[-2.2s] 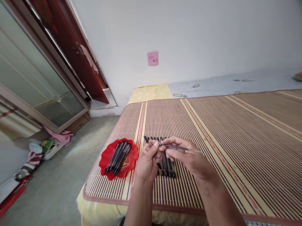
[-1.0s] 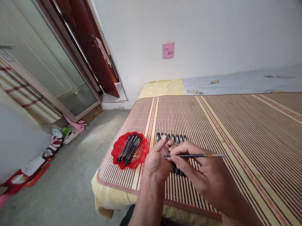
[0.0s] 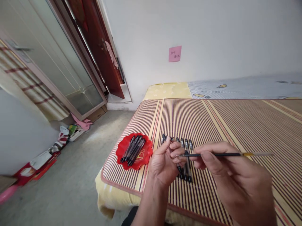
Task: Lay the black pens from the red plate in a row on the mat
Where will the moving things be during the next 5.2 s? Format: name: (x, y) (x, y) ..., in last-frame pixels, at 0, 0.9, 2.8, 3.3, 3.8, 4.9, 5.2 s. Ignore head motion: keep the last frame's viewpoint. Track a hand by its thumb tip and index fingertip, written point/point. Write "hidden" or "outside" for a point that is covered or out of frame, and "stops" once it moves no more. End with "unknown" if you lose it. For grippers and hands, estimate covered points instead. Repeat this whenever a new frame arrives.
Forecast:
black pen barrel: (174, 157) (161, 152) (174, 158) (179, 164) (178, 161) (165, 150) (167, 152)
thin pen ink refill: (226, 154) (159, 188) hidden hidden (207, 172) (200, 168) (207, 143)
left hand: (171, 137)/(171, 143) (151, 134)/(154, 140) (176, 138)/(176, 148) (176, 141)/(178, 146) (172, 140)/(173, 146) (165, 135)/(164, 140) (166, 134)/(166, 138)
right hand: (203, 153)/(195, 154) (155, 197)/(140, 176) unknown

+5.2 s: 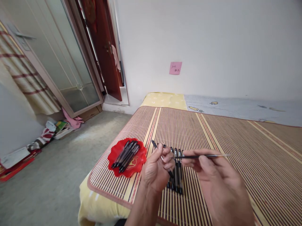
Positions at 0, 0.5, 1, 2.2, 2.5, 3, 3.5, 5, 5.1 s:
black pen barrel: (163, 161) (166, 162) (161, 158) (161, 155) (167, 159) (185, 161) (191, 173) (185, 177) (185, 177)
thin pen ink refill: (203, 156) (208, 161) (190, 164) (166, 156) (171, 162) (190, 160) (194, 174) (189, 178) (189, 178)
left hand: (164, 143)/(163, 147) (168, 146)/(169, 151) (163, 144)/(163, 145) (164, 147)/(170, 145) (170, 153)/(176, 146) (190, 158)/(195, 148) (152, 139)/(159, 137) (157, 141)/(163, 140) (157, 141)/(163, 140)
right hand: (200, 157)/(193, 152) (200, 160)/(194, 151) (184, 163)/(179, 159) (166, 159)/(163, 161) (169, 158)/(167, 161) (186, 163)/(188, 169) (191, 171)/(195, 177) (185, 179)/(188, 182) (185, 179)/(188, 181)

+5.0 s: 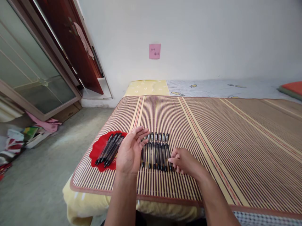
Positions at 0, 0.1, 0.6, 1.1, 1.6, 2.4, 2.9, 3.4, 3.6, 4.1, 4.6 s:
left hand: (136, 130)/(142, 128) (136, 130)/(142, 128) (136, 130)/(143, 128) (171, 164)/(175, 170) (171, 163)/(174, 170) (176, 164)/(175, 168) (175, 164)/(174, 165) (163, 153)/(166, 150) (148, 138)/(150, 137) (146, 135)/(146, 137) (148, 135)/(148, 139)
right hand: (169, 159)/(172, 161) (169, 159)/(171, 160) (170, 154)/(173, 159) (171, 154)/(172, 159) (173, 153)/(174, 157) (167, 137)/(166, 134) (171, 138)/(168, 136) (176, 148)/(172, 143) (176, 146)/(173, 143) (173, 151)/(173, 152) (172, 154)/(174, 158)

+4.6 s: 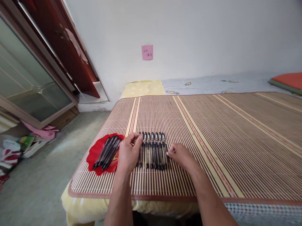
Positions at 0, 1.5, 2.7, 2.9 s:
left hand: (142, 136)/(143, 140) (145, 137)/(146, 140) (151, 144)/(154, 147) (150, 144)/(154, 147)
right hand: (168, 153)/(171, 157) (167, 151)/(168, 155) (171, 144)/(172, 150) (177, 139)/(178, 142)

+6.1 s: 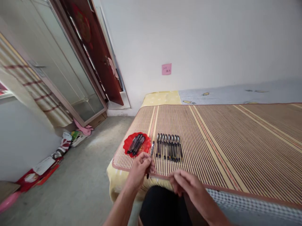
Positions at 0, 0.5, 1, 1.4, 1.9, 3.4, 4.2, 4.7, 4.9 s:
black pen: (150, 159) (173, 186) (170, 191) (169, 186) (173, 195) (174, 196) (172, 189) (175, 191) (176, 190)
black pen cap: (152, 148) (178, 177) (240, 157) (206, 158) (186, 140) (182, 138) (185, 139) stops
left hand: (151, 155)/(149, 158) (177, 181)/(175, 186) (175, 187)/(176, 190) (172, 178)/(173, 181) (174, 190)/(175, 194) (175, 192)/(177, 195) (178, 185)/(175, 185) (179, 186)/(175, 189) (176, 182)/(178, 192)
right hand: (173, 175)/(169, 180) (175, 169)/(174, 174) (244, 151)/(237, 155) (204, 156)/(200, 153) (184, 139)/(185, 139) (182, 139)/(181, 138) (174, 174)/(175, 176) (180, 175)/(177, 177) (180, 175)/(177, 177)

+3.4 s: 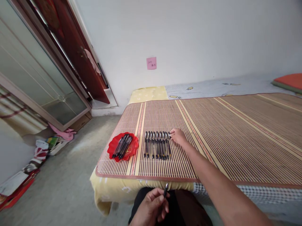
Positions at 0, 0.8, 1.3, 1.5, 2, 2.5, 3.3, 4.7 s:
black pen: (163, 198) (160, 194) (163, 196) (163, 196) (164, 197) (163, 197) (156, 192) (165, 189)
thin pen ink refill: hidden hidden hidden hidden hidden hidden (187, 167) (168, 178)
left hand: (164, 195)/(167, 197) (166, 189)/(163, 187) (167, 190)/(163, 193) (164, 186)/(166, 196) (163, 186)/(167, 197) (165, 187)/(166, 199) (166, 186)/(167, 196) (172, 180)/(176, 187)
right hand: (170, 135)/(169, 134) (161, 178)/(163, 179) (167, 178)/(165, 180) (167, 179)/(164, 180) (167, 180)/(161, 180) (165, 179)/(164, 181) (194, 156)/(191, 153) (167, 170)/(168, 172)

